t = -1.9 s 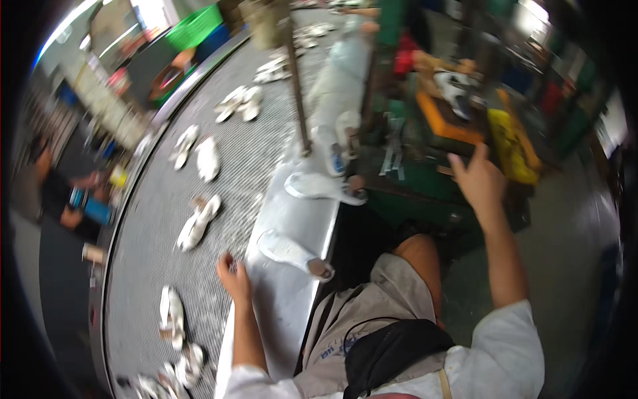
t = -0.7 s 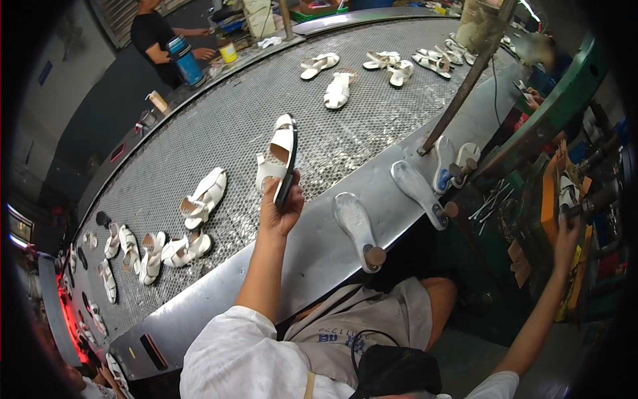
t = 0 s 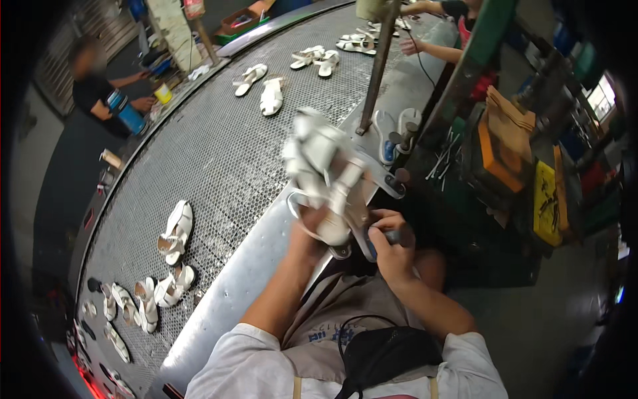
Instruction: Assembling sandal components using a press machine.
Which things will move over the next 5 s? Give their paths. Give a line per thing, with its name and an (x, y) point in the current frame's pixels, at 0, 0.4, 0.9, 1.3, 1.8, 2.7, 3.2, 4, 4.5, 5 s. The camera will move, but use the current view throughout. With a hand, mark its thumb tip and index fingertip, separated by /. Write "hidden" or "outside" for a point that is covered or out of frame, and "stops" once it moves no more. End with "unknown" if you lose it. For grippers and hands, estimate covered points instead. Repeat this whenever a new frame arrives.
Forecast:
white sandal: (327, 150) (240, 138) stops
white sandal: (311, 195) (259, 209) (243, 236) (256, 267) (260, 276) (221, 248) (211, 243) (275, 269) (288, 301) (319, 287)
metal shoe last with peg: (367, 224) (344, 192) (340, 207) stops
metal shoe last with peg: (339, 247) (339, 247) (314, 251) (320, 261) (322, 262) (285, 337) (280, 347) (295, 355) (317, 356) (352, 313)
left hand: (325, 204)/(328, 195) (286, 234)/(266, 206) (247, 286)/(240, 214) (245, 315)/(264, 236) (253, 332)/(263, 235) (229, 242)/(234, 232) (212, 238)/(221, 224) (299, 271)/(310, 249) (229, 256)/(251, 246) (267, 257)/(288, 244)
right hand: (373, 230)/(377, 227) (364, 215)/(369, 203) (332, 249)/(335, 240) (342, 251)/(343, 243) (340, 255)/(341, 246) (356, 290)/(358, 292) (359, 302)/(360, 303) (324, 310)/(338, 290) (321, 337)/(331, 306) (347, 316)/(363, 285)

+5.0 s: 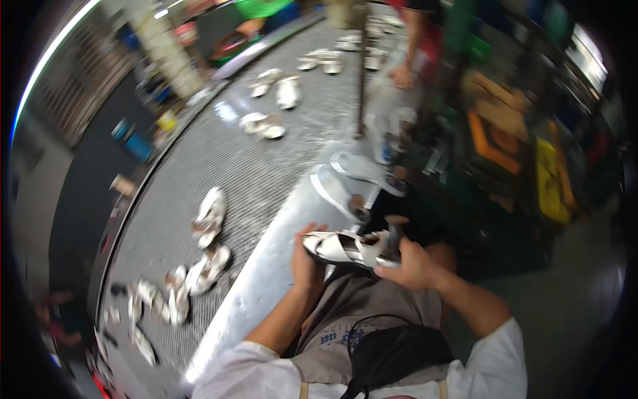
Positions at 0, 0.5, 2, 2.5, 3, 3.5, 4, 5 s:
white sandal: (347, 248) (500, 111) (506, 109) (522, 103) (519, 107) (514, 112) (283, 158) (244, 144)
white sandal: (209, 216) (209, 216) (219, 195) (239, 196) (277, 200) (273, 186) (277, 208) (364, 237)
metal shoe last with peg: (381, 249) (502, 128) (517, 123) (533, 117) (527, 119) (524, 123) (351, 237) (395, 264)
left hand: (296, 233)/(313, 222) (306, 251)/(308, 238) (231, 204)/(206, 203) (198, 201)/(200, 202) (269, 204)/(269, 200) (278, 191)/(282, 181) (277, 199)/(285, 195) (324, 198)/(334, 183)
right hand: (377, 270)/(387, 243) (493, 127)/(518, 132) (515, 137)/(532, 133) (523, 115)/(530, 119) (517, 116)/(524, 124) (512, 117)/(516, 127) (373, 255)/(382, 252) (381, 288)/(397, 252)

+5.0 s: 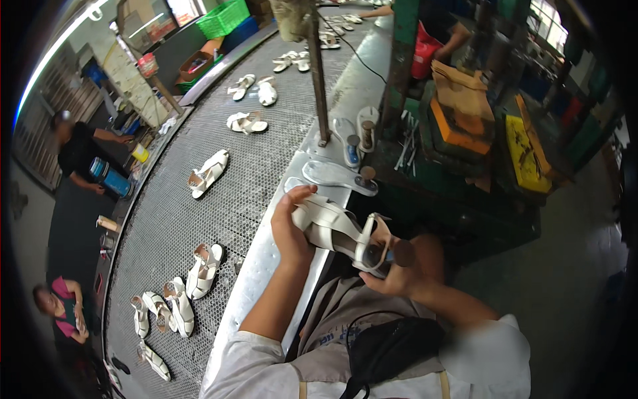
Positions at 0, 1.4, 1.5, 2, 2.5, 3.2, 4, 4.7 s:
white sandal: (337, 231) (466, 89) (464, 91) (472, 88) (469, 91) (459, 97) (285, 210) (218, 168)
white sandal: (204, 270) (204, 270) (204, 270) (208, 266) (222, 254) (246, 277) (263, 302) (242, 267)
metal shoe last with peg: (373, 252) (470, 104) (468, 106) (475, 99) (482, 98) (479, 103) (354, 206) (300, 230)
left hand: (290, 199)/(300, 184) (318, 245)/(323, 238) (286, 244)/(289, 234) (204, 247)/(201, 247) (203, 232)/(217, 241) (246, 274)/(241, 257) (268, 302)/(268, 269) (247, 269)/(257, 254)
right hand: (363, 279)/(373, 241) (460, 105)/(488, 108) (464, 119)/(489, 122) (499, 83)/(500, 62) (475, 99)/(477, 95) (466, 102)/(477, 107) (323, 230)/(322, 224) (338, 236)/(336, 221)

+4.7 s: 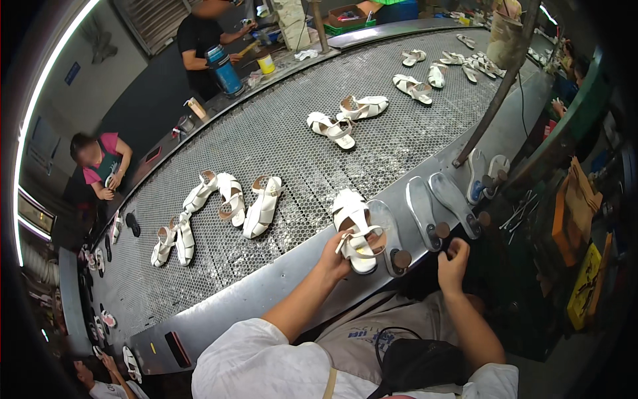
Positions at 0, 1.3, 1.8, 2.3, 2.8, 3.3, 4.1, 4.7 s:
white sandal: (355, 229) (433, 257) (586, 201) (593, 187) (600, 192) (593, 189) (586, 189) (579, 209)
white sandal: (262, 206) (262, 206) (262, 206) (262, 206) (262, 206) (316, 165) (343, 186) (425, 209)
metal shoe last with peg: (425, 212) (446, 278) (569, 231) (582, 203) (588, 206) (589, 206) (591, 203) (581, 222)
left hand: (351, 232)/(366, 223) (437, 256)/(441, 252) (495, 270)/(512, 259) (422, 207)/(427, 201) (429, 209)/(433, 206) (326, 194)/(303, 175) (313, 171)/(333, 156) (421, 213)/(437, 215)
right hand: (441, 253)/(448, 241) (435, 291)/(451, 283) (564, 223)/(565, 231) (580, 199)/(583, 209) (586, 202)/(589, 215) (589, 207)/(594, 207) (585, 199)/(587, 209) (581, 212)/(584, 220)

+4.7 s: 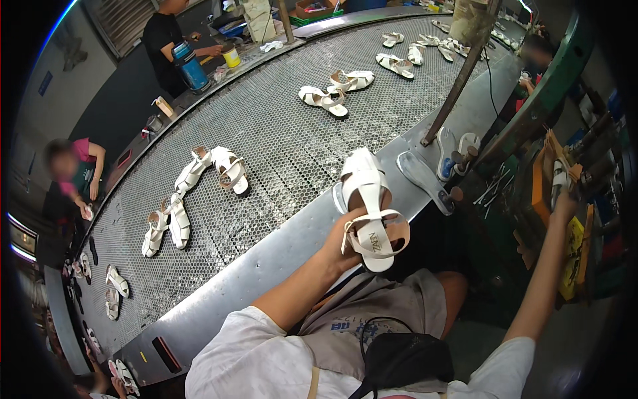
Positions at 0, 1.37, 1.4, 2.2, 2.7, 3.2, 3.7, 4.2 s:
white sandal: (561, 182) (378, 92) stops
white sandal: (368, 207) (560, 177) (568, 177) (577, 170) (569, 143) (569, 143) (569, 143) (570, 148)
white sandal: (229, 169) (229, 169) (229, 169) (229, 169) (297, 125) (340, 124) stops
white sandal: (193, 170) (193, 170) (193, 170) (193, 170) (193, 170) (193, 170) (248, 131) (288, 132)
metal shoe last with peg: (564, 194) (562, 207) (567, 203) (573, 186) (574, 157) stops
left hand: (367, 211)/(388, 211) (470, 305)/(488, 294) (468, 304)/(483, 297) (440, 281)/(457, 274) (326, 147)/(310, 130) (281, 115)/(277, 119) (259, 126)/(250, 128) (286, 141)/(293, 133)
right hand: (564, 184)/(567, 192) (548, 207)/(554, 212) (558, 198)/(565, 208) (568, 185)/(579, 197) (574, 171)/(584, 175) (575, 176)/(580, 176) (572, 177)/(578, 178) (571, 159)/(573, 168)

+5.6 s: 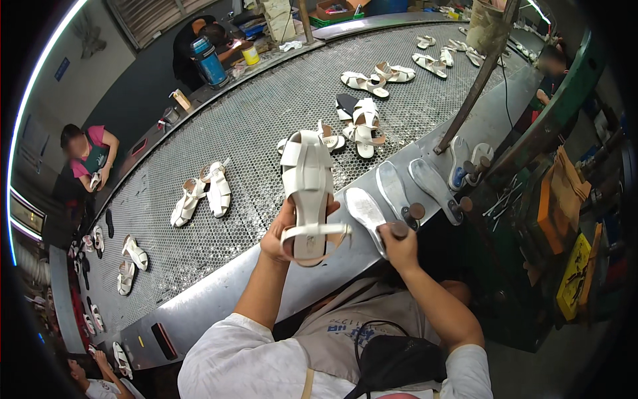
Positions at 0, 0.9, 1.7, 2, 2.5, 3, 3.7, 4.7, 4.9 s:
white sandal: (327, 141) (327, 141) (327, 141) (327, 141) (327, 141) (327, 141) (327, 141) (320, 129) (334, 135)
white sandal: (308, 195) (363, 196) (442, 222) (450, 246) (566, 192) (560, 187) (564, 196) (566, 200) (562, 205)
metal shoe last with peg: (373, 219) (394, 258) (438, 258) (438, 276) (559, 211) (554, 201) (560, 211) (570, 218) (566, 223)
left hand: (293, 250)/(308, 182) (378, 208)/(380, 196) (392, 209)/(414, 199) (395, 176)/(416, 178) (371, 209)/(376, 200) (357, 224)/(363, 218) (354, 225)/(359, 221) (353, 141)/(343, 131) (346, 145)/(338, 142)
right hand: (379, 232)/(382, 232) (395, 259)/(398, 265) (414, 271)/(438, 250) (415, 291)/(442, 269) (551, 206)/(562, 228) (546, 195)/(564, 215) (573, 234)/(579, 232) (562, 215)/(567, 220) (563, 214)/(565, 225)

